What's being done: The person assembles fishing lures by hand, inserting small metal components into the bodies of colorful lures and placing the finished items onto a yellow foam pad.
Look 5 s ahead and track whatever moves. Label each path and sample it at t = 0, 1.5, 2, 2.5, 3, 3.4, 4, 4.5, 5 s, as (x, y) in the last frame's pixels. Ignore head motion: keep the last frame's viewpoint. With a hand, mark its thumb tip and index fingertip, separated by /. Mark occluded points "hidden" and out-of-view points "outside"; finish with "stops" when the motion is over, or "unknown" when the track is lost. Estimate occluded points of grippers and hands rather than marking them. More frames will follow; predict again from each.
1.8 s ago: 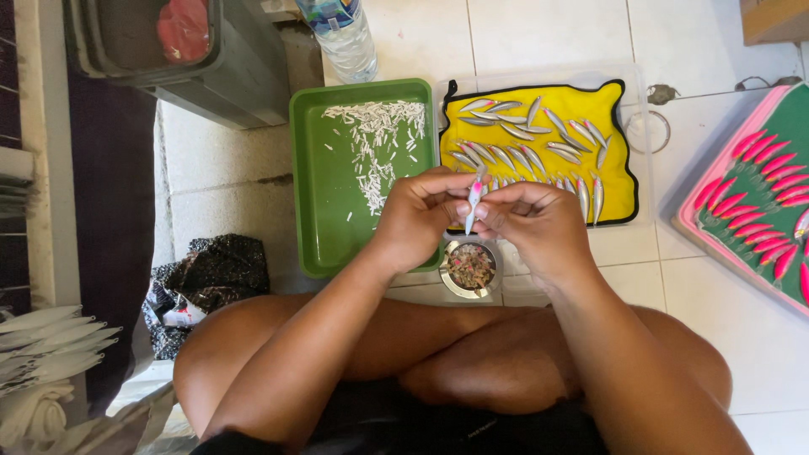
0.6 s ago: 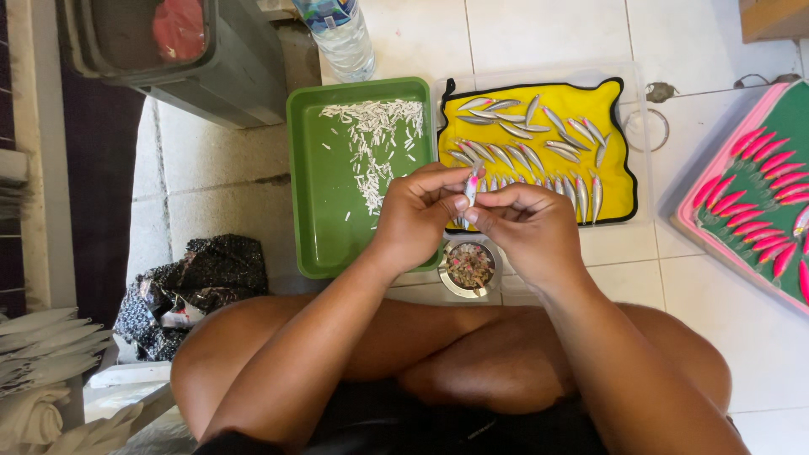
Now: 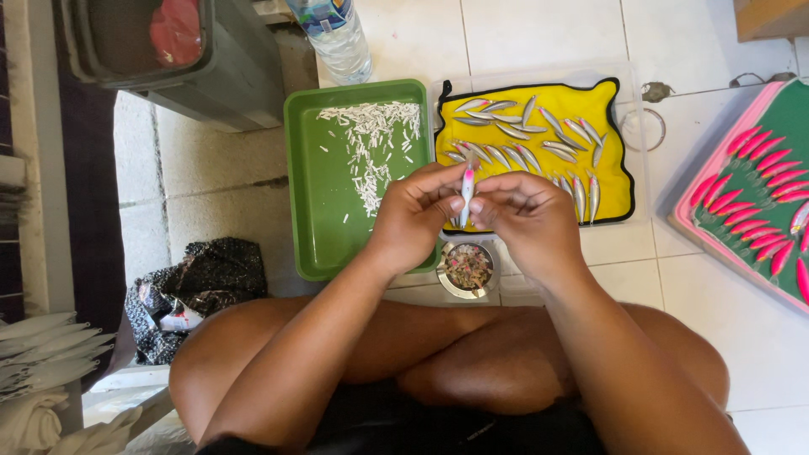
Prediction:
silver fishing lure with pink head: (466, 195) (467, 199) (467, 200) (466, 200) (465, 196) (467, 198) (462, 196) (480, 161) (544, 148)
left hand: (466, 198)/(469, 164) (467, 205)/(471, 171) (470, 207)/(471, 174) (464, 206)/(466, 172) (468, 203)/(468, 170) (465, 206)/(467, 173) (459, 208)/(463, 171) (443, 209)/(442, 156) (397, 183)/(400, 155)
right hand: (469, 204)/(478, 185) (472, 203)/(473, 186) (469, 205)/(474, 189) (466, 203)/(472, 188) (461, 214)/(468, 189) (470, 205)/(473, 190) (465, 206)/(470, 189) (482, 176)/(485, 158) (546, 153)/(545, 145)

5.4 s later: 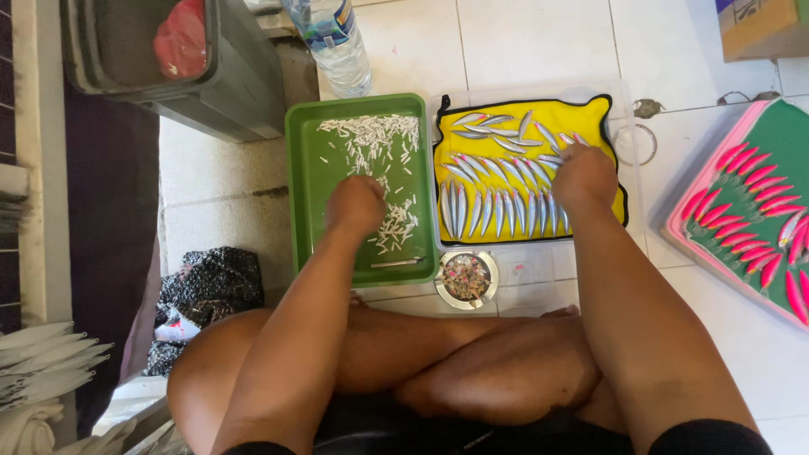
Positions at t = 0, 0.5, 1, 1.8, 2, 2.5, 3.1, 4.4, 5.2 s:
silver fishing lure with pink head: (551, 168) (552, 149) (553, 122) (480, 179) (475, 193) (463, 210) hidden hidden hidden
left hand: (377, 203)/(383, 201) (392, 216)/(393, 211) (374, 222)/(386, 210) (399, 183)/(407, 175) (421, 178)/(425, 171) (455, 220)/(458, 213) (456, 213)/(454, 202) (451, 198)/(453, 190) (420, 171)/(417, 163)
right hand: (561, 168)/(556, 161) (571, 165)/(572, 159) (556, 137)/(570, 126) (490, 193)/(494, 178) (489, 191)/(479, 182) (466, 209)/(461, 198) (464, 203)/(458, 210) (468, 194)/(453, 194) (468, 233)/(461, 238)

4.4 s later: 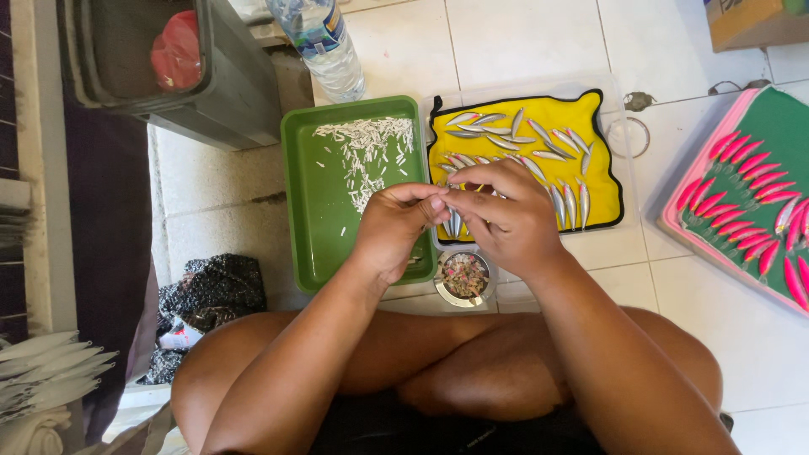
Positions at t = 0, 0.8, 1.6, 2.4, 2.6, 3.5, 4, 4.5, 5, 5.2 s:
silver fishing lure with pink head: hidden hidden (411, 203) (406, 192) (405, 190) (406, 192) (409, 192) (441, 179) (446, 184) (448, 186)
small white strip: hidden hidden (420, 182) (404, 181) (403, 179) (404, 180) (407, 184) (437, 191) (438, 197) (440, 201)
left hand: (444, 199)/(445, 191) (411, 173)/(407, 165) (422, 188)/(424, 179) (405, 183)/(409, 174) (404, 180)/(408, 173) (406, 181)/(410, 175) (409, 186)/(412, 176) (439, 196)/(438, 187) (441, 201)/(442, 192) (443, 206)/(443, 195)
right hand: (457, 194)/(442, 195) (462, 232)/(455, 238) (461, 284)/(456, 286) (447, 248)/(456, 264) (447, 263)/(443, 269) (446, 252)/(432, 265) (437, 240)/(432, 240) (450, 198)/(438, 201) (447, 203)/(442, 203) (446, 206)/(444, 206)

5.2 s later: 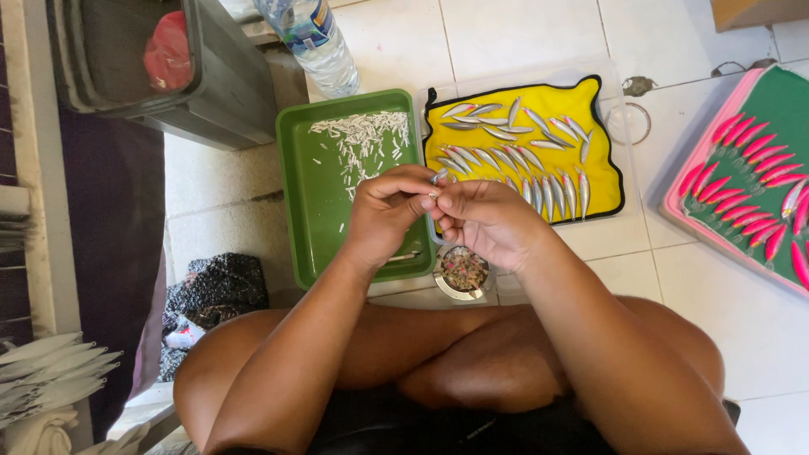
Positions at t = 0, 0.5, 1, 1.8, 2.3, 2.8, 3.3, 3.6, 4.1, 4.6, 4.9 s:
silver fishing lure with pink head: (439, 179) (443, 187) (415, 176) (418, 180) (419, 177) (421, 176) (421, 177) (420, 175) (421, 177) (424, 189) (430, 194)
small white strip: (432, 195) (434, 188) (436, 181) (428, 182) (428, 180) (431, 180) (430, 178) (429, 178) (429, 179) hidden hidden
left hand: (434, 200)/(435, 189) (439, 208)/(439, 199) (416, 177)/(404, 140) (423, 183)/(417, 173) (430, 186)/(423, 159) (433, 187)/(420, 155) (433, 188)/(417, 154) (430, 187)/(414, 153) (429, 186)/(415, 152) (423, 184)/(420, 145) (430, 190)/(434, 149)
right hand: (439, 199)/(437, 200) (442, 212)/(439, 208) (443, 186)/(447, 175) (444, 184)/(433, 183) (445, 182)/(436, 182) (448, 183)/(440, 178) (451, 182)/(439, 177) (443, 183)/(435, 181) (445, 184)/(434, 185) (443, 185)/(441, 178) (438, 192)/(441, 180)

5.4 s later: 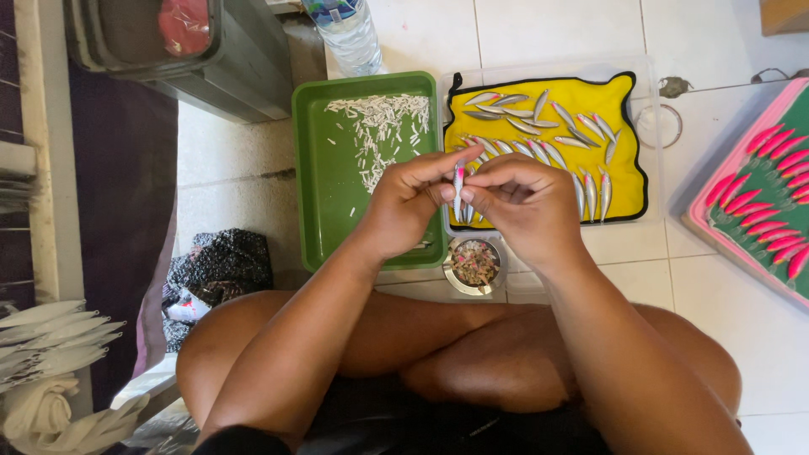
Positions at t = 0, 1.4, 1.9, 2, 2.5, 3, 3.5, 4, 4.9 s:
silver fishing lure with pink head: (458, 188) (463, 180) (465, 178) (465, 177) (464, 177) (462, 180) (463, 182) (459, 182) (560, 153)
left hand: (461, 185)/(475, 146) (460, 185)/(464, 151) (462, 186)/(465, 147) (462, 186)/(465, 148) (461, 186)/(464, 153) (457, 190)/(458, 159) (454, 189)/(458, 161) (452, 186)/(456, 155) (412, 161)/(408, 139)
right hand: (463, 191)/(472, 178) (465, 183)/(471, 160) (471, 181)/(473, 162) (467, 186)/(473, 161) (460, 190)/(467, 174) (460, 199)/(468, 170) (464, 188)/(471, 170) (452, 189)/(459, 169) (566, 159)/(567, 150)

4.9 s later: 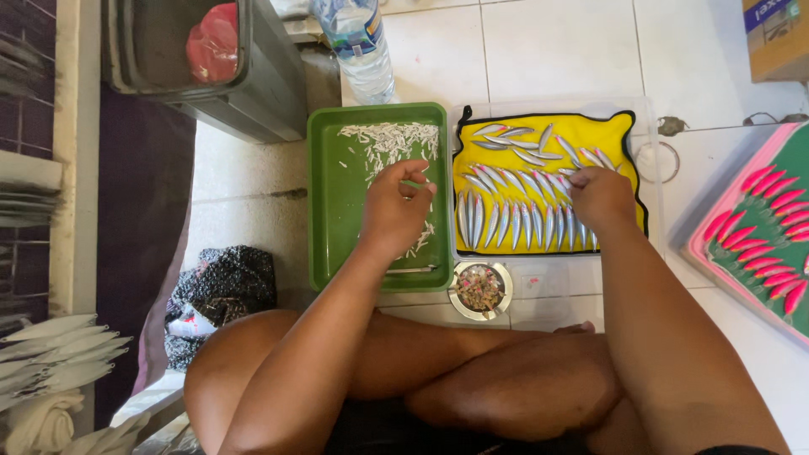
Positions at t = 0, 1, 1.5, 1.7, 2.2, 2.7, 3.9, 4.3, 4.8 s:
silver fishing lure with pink head: hidden hidden (387, 152) (322, 138) (343, 141) (345, 141) (447, 228) stops
left hand: (429, 187)/(426, 167) (435, 189)/(435, 173) (394, 148)/(402, 141) (324, 129)/(338, 124) (350, 134)/(362, 131) (351, 131)/(362, 128) (490, 226)/(487, 211) (481, 222)/(478, 212) (481, 225)/(477, 216)
right hand: (571, 189)/(572, 181) (594, 178)/(589, 172) (419, 181)/(421, 172) (415, 223)/(420, 225) (418, 221)/(420, 223) (416, 219)/(413, 228) (501, 223)/(501, 244) (493, 229)/(492, 227) (487, 230)/(477, 226)

